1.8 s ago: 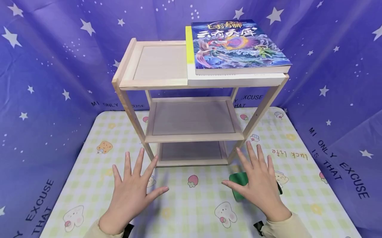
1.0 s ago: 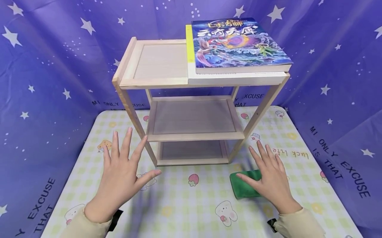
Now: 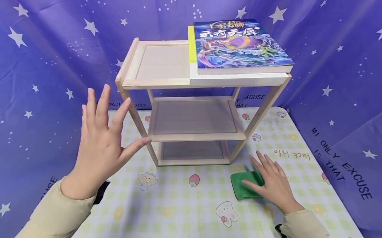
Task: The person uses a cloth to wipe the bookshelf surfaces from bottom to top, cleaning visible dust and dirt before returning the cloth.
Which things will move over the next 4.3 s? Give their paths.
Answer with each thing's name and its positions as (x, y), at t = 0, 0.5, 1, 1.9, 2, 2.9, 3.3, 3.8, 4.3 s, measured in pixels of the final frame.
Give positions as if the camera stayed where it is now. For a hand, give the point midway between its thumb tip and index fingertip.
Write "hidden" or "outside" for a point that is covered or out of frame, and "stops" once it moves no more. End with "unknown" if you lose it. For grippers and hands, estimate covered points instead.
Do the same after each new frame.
green cleaning cloth: (249, 184) (249, 184) (249, 184) (249, 184) (249, 184) (249, 184) (249, 184) (246, 184) (242, 181)
left hand: (143, 121) (140, 103) (138, 82) (136, 59) (133, 57) (135, 46) (140, 50) (142, 53) (142, 53)
right hand: (252, 170) (251, 175) (247, 182) (245, 187) (245, 187) unknown

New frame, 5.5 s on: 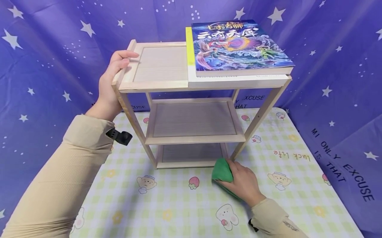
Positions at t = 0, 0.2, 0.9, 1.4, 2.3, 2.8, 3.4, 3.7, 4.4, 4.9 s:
green cleaning cloth: (224, 173) (220, 169) (211, 161) (208, 158) (204, 154) (203, 155) (203, 155) (203, 153) (207, 148) (206, 148)
right hand: (227, 171) (223, 166) (215, 159) (211, 156) (207, 152) (206, 157) (206, 155) (208, 153) (218, 144) (216, 145)

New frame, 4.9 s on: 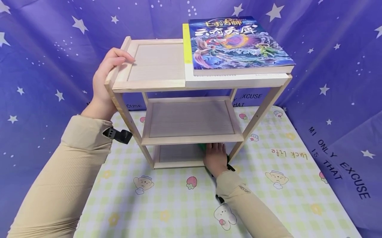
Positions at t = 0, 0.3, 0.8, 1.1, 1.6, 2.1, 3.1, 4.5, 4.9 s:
green cleaning cloth: (204, 147) (201, 149) (199, 150) (196, 152) (192, 154) (187, 155) (185, 155) (179, 156) (176, 156)
right hand: (214, 144) (211, 148) (207, 150) (203, 152) (196, 153) (191, 155) (190, 155) (183, 156) (180, 156)

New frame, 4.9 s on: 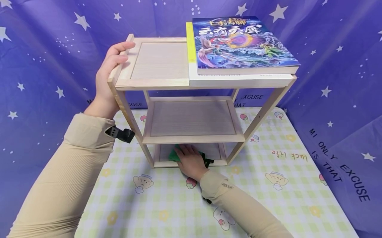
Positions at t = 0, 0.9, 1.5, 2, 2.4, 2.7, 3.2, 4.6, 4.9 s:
green cleaning cloth: (176, 155) (168, 155) (165, 155) (163, 155) (160, 155) (160, 155) (160, 156) (163, 161) (163, 161)
right hand: (180, 155) (172, 154) (169, 153) (169, 150) (164, 149) (164, 153) (166, 156) (165, 166) (165, 166)

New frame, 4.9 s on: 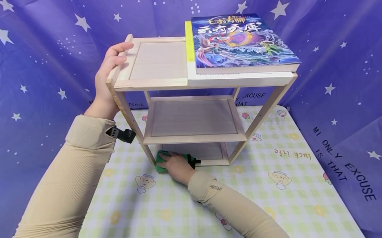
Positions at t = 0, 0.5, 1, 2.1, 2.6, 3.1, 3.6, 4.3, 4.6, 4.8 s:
green cleaning cloth: (165, 161) (167, 161) (171, 161) (183, 162) (186, 162) (192, 161) (196, 161) (198, 161) stops
right hand: (167, 166) (171, 166) (175, 166) (189, 165) (193, 165) (197, 163) (201, 163) (203, 162) stops

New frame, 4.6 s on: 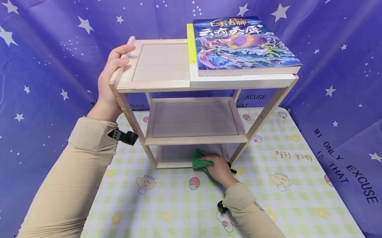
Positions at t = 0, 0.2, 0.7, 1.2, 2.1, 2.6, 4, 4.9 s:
green cleaning cloth: (201, 162) (201, 162) (201, 162) (202, 162) (202, 161) (200, 160) (186, 161) (178, 160)
right hand: (206, 163) (206, 163) (206, 163) (208, 162) (207, 161) (205, 160) (191, 161) (182, 161)

